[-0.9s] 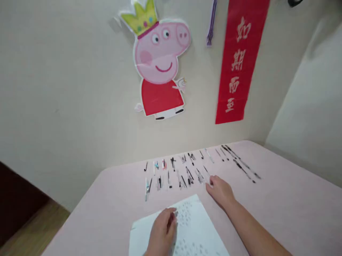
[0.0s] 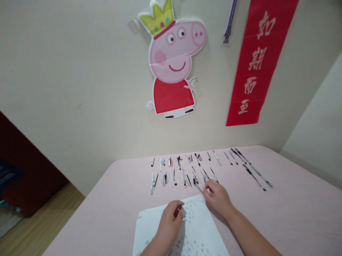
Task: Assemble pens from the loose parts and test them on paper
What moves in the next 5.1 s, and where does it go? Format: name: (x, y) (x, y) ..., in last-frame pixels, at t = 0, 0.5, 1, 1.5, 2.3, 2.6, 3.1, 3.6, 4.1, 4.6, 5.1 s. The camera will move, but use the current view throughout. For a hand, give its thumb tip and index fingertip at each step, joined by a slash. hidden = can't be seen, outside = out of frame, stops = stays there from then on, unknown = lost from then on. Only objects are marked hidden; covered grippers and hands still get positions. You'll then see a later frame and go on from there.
clear pen barrel: (200, 189) (181, 205) (169, 199) (169, 198) (166, 198) (163, 197) (161, 196) (163, 196) (170, 202) (175, 206) (177, 205)
black ink refill: (213, 173) (213, 173) (213, 173) (213, 173) (217, 173) (207, 176) (186, 194) (185, 197) (183, 200) (174, 205) hidden
left hand: (183, 209)/(184, 205) (181, 201)/(183, 207) (175, 197)/(175, 199) (174, 198)/(174, 198) (170, 195)/(171, 198) (168, 196)/(168, 194) (164, 195)/(166, 194) (167, 196)/(168, 195) (179, 201)/(178, 197) (184, 206)/(185, 203) (183, 204)/(185, 204)
right hand: (205, 188)/(207, 192) (189, 208)/(190, 210) (222, 180)/(220, 179) (221, 183)/(221, 183) (222, 182)/(223, 186) (211, 179)/(212, 183) (199, 199)/(201, 200) (199, 202)/(201, 201) (196, 200)/(196, 200) (192, 207)/(190, 201) (192, 209)/(192, 204)

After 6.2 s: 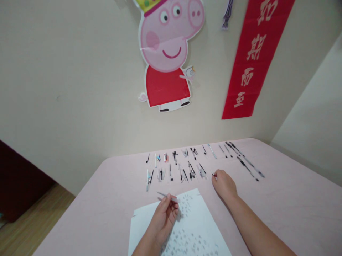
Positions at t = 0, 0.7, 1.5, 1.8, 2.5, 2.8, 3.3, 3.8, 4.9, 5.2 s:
black pen end plug: (214, 175) (186, 191) (184, 195) stops
right hand: (214, 176)/(215, 177) (188, 194)/(186, 195) (185, 197)/(183, 198) (185, 196)/(183, 197) (185, 193)/(190, 205) (185, 198)/(186, 200) (185, 196)/(185, 201) (185, 197)/(186, 201) (185, 198)/(188, 206) (184, 199)/(186, 201)

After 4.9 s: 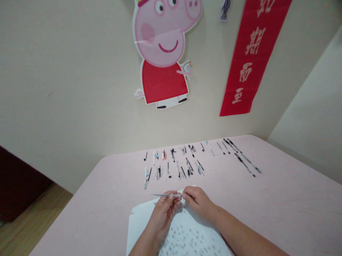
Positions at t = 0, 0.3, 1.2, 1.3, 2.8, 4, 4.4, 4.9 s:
clear pen barrel: (167, 196) (168, 195) (167, 196) (168, 195) (179, 208) (202, 188) (200, 192) (198, 193)
black pen end plug: (182, 195) (182, 194) (182, 195) (182, 195) (182, 226) (214, 184) (207, 187) (205, 188)
left hand: (175, 194)/(176, 192) (175, 193)/(175, 192) (175, 194)/(176, 193) (175, 194)/(176, 193) (184, 203)/(184, 213) (186, 217)/(187, 202) (185, 217)/(189, 207) (186, 217)/(190, 207)
right hand: (183, 195)/(186, 202) (182, 196)/(184, 198) (183, 193)/(185, 201) (183, 193)/(186, 201) (184, 200)/(173, 189) (188, 192)/(189, 193) (192, 199)/(192, 201) (192, 200)/(191, 203)

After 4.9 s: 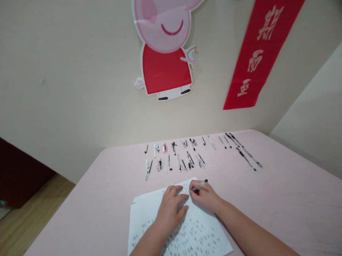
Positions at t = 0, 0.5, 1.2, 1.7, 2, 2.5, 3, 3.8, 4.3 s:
clear pen barrel: (199, 186) (199, 185) (204, 179) (206, 182) (212, 171) (216, 158) (217, 159) (187, 190) (195, 182)
black pen end plug: (206, 181) (206, 180) (213, 173) (217, 184) (219, 180) (210, 164) (211, 165) (189, 203) (205, 187)
clear pen cap: (211, 162) (211, 162) (211, 162) (211, 162) (211, 162) (212, 161) (212, 161) (176, 188) (176, 188)
left hand: (186, 208)/(190, 198) (186, 207)/(190, 198) (186, 208)/(190, 198) (186, 208)/(190, 199) (186, 207)/(190, 198) (184, 203)/(188, 196) (183, 201)/(186, 194) (178, 192)/(178, 184) (176, 191)/(177, 190)
right hand: (192, 191)/(191, 194) (193, 192)/(192, 194) (193, 186)/(194, 188) (193, 181)/(189, 183) (206, 167)/(202, 162) (210, 160)/(212, 154) (212, 160)/(212, 156) (181, 190)/(178, 187) (187, 177)/(180, 179)

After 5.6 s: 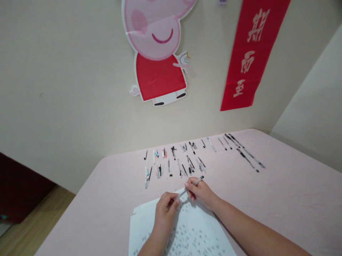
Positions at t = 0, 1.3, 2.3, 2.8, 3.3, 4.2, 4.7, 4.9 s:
clear pen barrel: (191, 186) (190, 186) (211, 153) (215, 150) (219, 148) (217, 145) stops
black pen end plug: (202, 177) (201, 176) hidden hidden hidden hidden (221, 151) (221, 151)
clear pen cap: (178, 197) (180, 197) (204, 148) (211, 146) (217, 144) (214, 140) stops
left hand: (178, 200)/(180, 198) (179, 202)/(182, 201) (177, 195)/(174, 189) (180, 198)/(177, 191) (181, 198)/(178, 193) (181, 199)/(179, 194) stops
right hand: (184, 182)/(189, 191) (184, 183)/(189, 190) (215, 156)/(213, 154) unknown

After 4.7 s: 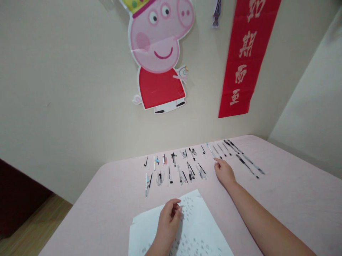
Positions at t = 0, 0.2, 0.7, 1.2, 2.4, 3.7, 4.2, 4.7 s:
clear pen barrel with grip: (200, 171) (200, 171) (199, 171) (200, 170) (182, 184) (172, 202) (174, 203) (175, 205)
left hand: (183, 207)/(181, 203) (183, 208)/(181, 203) (180, 207)/(182, 209) (180, 207)/(181, 211) (180, 202)/(179, 199) (174, 198)/(177, 204) (175, 198)/(177, 204) (178, 201)/(180, 207)
right hand: (216, 164)/(213, 159) (208, 171)/(204, 167) (201, 175)/(201, 172) (200, 175)/(202, 174) (188, 188)/(186, 189) (208, 173)/(207, 172) (212, 174)/(209, 171) (196, 175)/(196, 178)

